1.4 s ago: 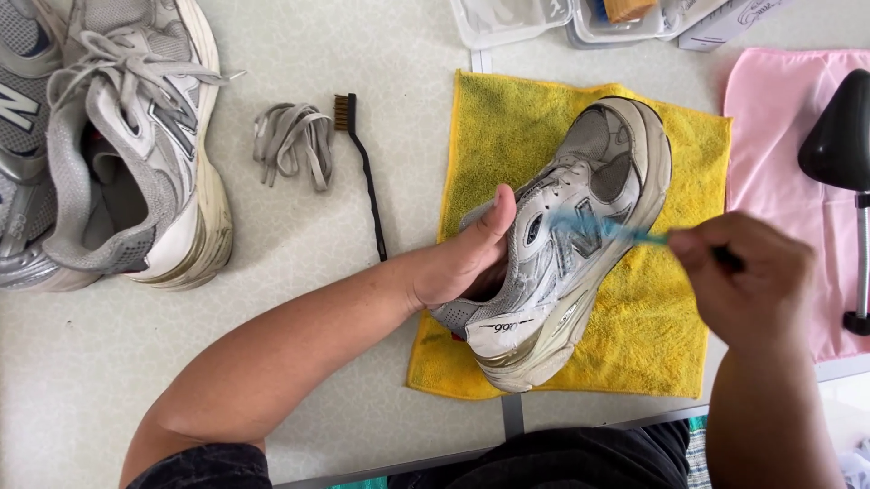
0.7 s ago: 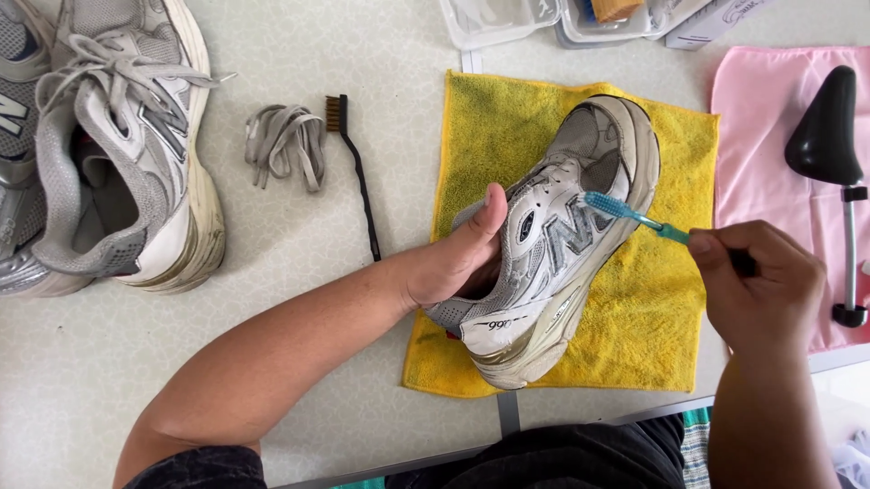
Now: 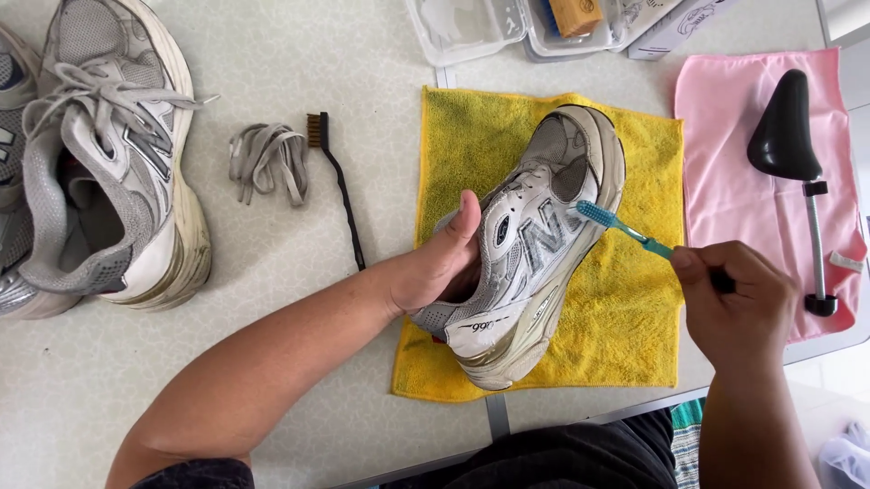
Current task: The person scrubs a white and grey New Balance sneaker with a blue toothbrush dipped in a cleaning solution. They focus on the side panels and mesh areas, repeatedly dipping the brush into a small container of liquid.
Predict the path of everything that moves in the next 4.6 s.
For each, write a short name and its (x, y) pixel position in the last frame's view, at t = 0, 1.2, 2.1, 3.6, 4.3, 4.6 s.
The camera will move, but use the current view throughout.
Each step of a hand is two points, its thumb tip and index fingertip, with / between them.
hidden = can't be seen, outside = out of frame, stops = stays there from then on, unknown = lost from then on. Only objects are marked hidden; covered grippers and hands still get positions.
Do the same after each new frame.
unlaced white and grey sneaker: (530, 247) (571, 242) (512, 273) (513, 267) (505, 275) (504, 272)
blue toothbrush: (644, 240) (734, 221) (643, 259) (643, 225) (583, 256) (576, 281)
left hand: (468, 195)/(559, 214) (510, 285)/(501, 326) (545, 280)/(491, 307) (536, 271)/(557, 253) (509, 225)/(516, 236) (515, 220)/(521, 238)
right hand: (681, 250)/(688, 264) (782, 227)/(771, 226) (680, 262)/(688, 266) (686, 214)/(697, 221) (625, 264)/(620, 269) (612, 278)/(609, 284)

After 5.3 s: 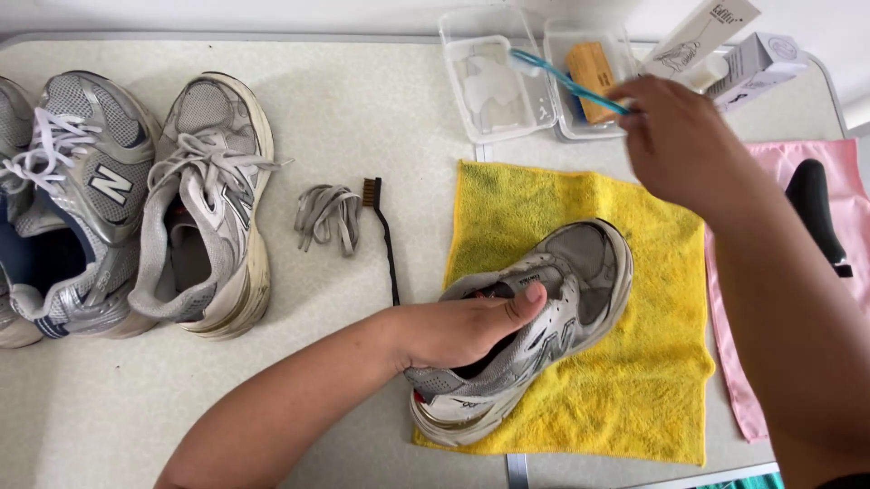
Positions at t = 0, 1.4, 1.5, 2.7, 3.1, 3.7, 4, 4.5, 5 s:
blue toothbrush: (576, 88) (515, 75) (519, 83) (574, 89) (623, 129) (587, 346) (587, 344) (583, 340) (596, 324)
left hand: (538, 285)/(557, 319) (535, 283)/(553, 307) (534, 281)/(552, 303) (537, 286)/(548, 303) (528, 275)/(545, 298) (527, 285)/(524, 290) (515, 297)/(531, 285) (507, 303)/(522, 289) (537, 289)/(556, 290)
right hand: (634, 121)/(609, 101) (565, 75)/(540, 75) (574, 82)/(547, 87) (652, 102)/(610, 73) (676, 142)/(668, 127) (614, 346)/(629, 338) (611, 344)/(628, 348) (616, 347)/(629, 352) (629, 329)/(643, 338)

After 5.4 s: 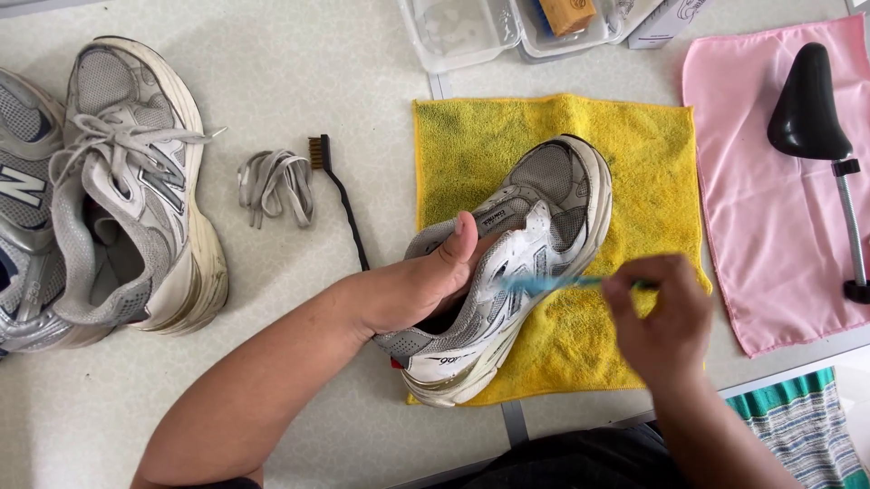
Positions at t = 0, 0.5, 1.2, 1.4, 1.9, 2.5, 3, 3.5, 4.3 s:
blue toothbrush: (574, 281) (572, 270) (594, 268) (614, 240) (654, 243) (640, 206) (637, 198) (634, 200) (651, 191)
left hand: (476, 208)/(551, 266) (453, 207)/(546, 236) (465, 214)/(563, 250) (466, 226)/(527, 278) (477, 229)/(539, 275) (480, 235)/(543, 267) (484, 240)/(527, 249) (476, 286)/(498, 230) (485, 235)/(528, 236)
right hand: (606, 276)/(625, 276) (607, 264)/(621, 266) (632, 275)/(646, 276) (652, 250)/(669, 253) (692, 246)/(715, 246) (674, 190)/(678, 172) (670, 184)/(670, 166) (661, 180)/(667, 167) (681, 171)/(702, 162)

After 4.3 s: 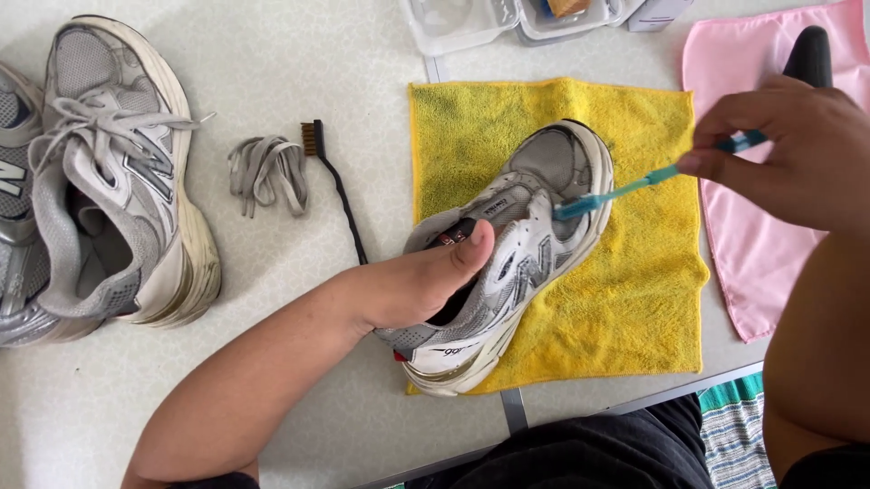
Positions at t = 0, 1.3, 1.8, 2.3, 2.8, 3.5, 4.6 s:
blue toothbrush: (648, 179) (616, 261) (595, 282) (585, 278) (624, 232) (525, 324) outside
left hand: (486, 224)/(527, 225) (484, 221)/(512, 227) (483, 221)/(520, 228) (481, 221)/(521, 232) (483, 218)/(542, 260) (476, 215)/(522, 246) (458, 210)/(439, 276)
right hand: (679, 159)/(699, 149) (651, 248)/(663, 256) (624, 269)/(635, 270) (610, 270)/(619, 264) (659, 215)/(675, 212) (557, 311)/(573, 303) outside

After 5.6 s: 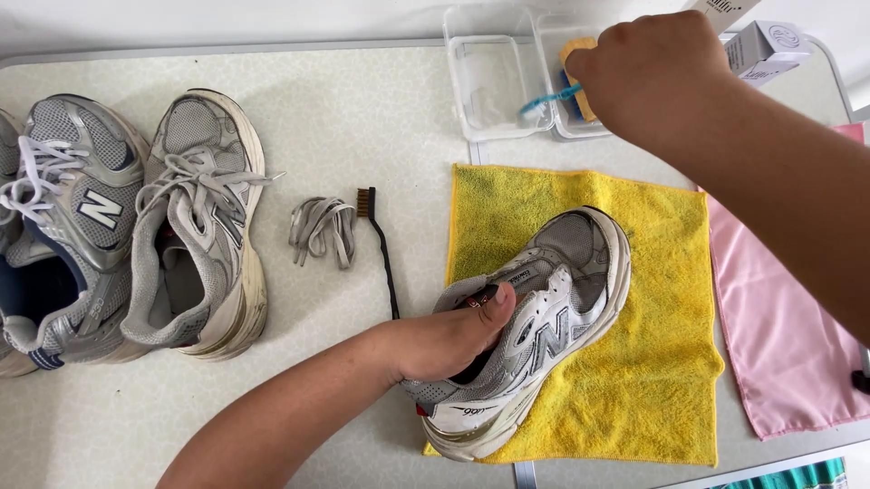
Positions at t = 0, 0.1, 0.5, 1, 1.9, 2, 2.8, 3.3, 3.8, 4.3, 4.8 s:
blue toothbrush: (565, 94) (558, 77) (510, 71) (579, 96) (608, 133) (606, 140) (608, 331) (625, 311) (624, 285) (616, 296) (608, 301)
left hand: (508, 288)/(543, 306) (508, 288)/(529, 290) (508, 289)/(545, 330) (516, 294)/(485, 360) (513, 301)/(472, 346) (511, 294)/(536, 315) (509, 297)/(528, 349) (510, 311)/(481, 338) (514, 311)/(483, 338) (508, 301)/(514, 304) (499, 293)/(520, 301)
right hand: (632, 95)/(605, 83) (621, 85)/(595, 70) (559, 88)/(536, 77) (656, 108)/(631, 95) (677, 170)/(650, 145) (673, 174)/(645, 151) (625, 330)/(642, 322) (647, 305)/(670, 303) (644, 282)/(667, 284) (638, 290)/(657, 299) (631, 289)/(651, 283)

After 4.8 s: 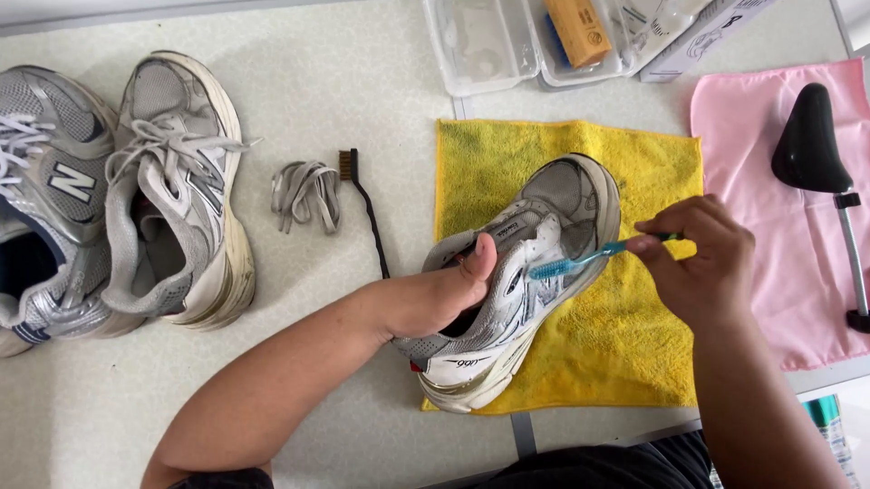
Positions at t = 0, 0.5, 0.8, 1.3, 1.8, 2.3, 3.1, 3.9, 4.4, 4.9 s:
blue toothbrush: (602, 251) (588, 239) (584, 229) (583, 237) (583, 235) (572, 286) (575, 309) (583, 305) (575, 311) (590, 307)
left hand: (487, 242)/(513, 256) (482, 238)/(538, 258) (482, 238)/(527, 290) (476, 236)/(520, 295) (470, 234)/(518, 281) (475, 240)/(495, 288) (503, 263)/(506, 236) (477, 238)/(539, 263) (479, 235)/(541, 265) (492, 252)/(513, 246)
right hand: (625, 236)/(645, 229) (609, 217)/(628, 205) (607, 198)/(625, 201) (606, 205)/(629, 212) (606, 209)/(627, 209) (593, 265)/(618, 253) (597, 292)/(625, 285) (608, 288)/(633, 281) (594, 295)/(620, 275) (611, 295)/(643, 277)

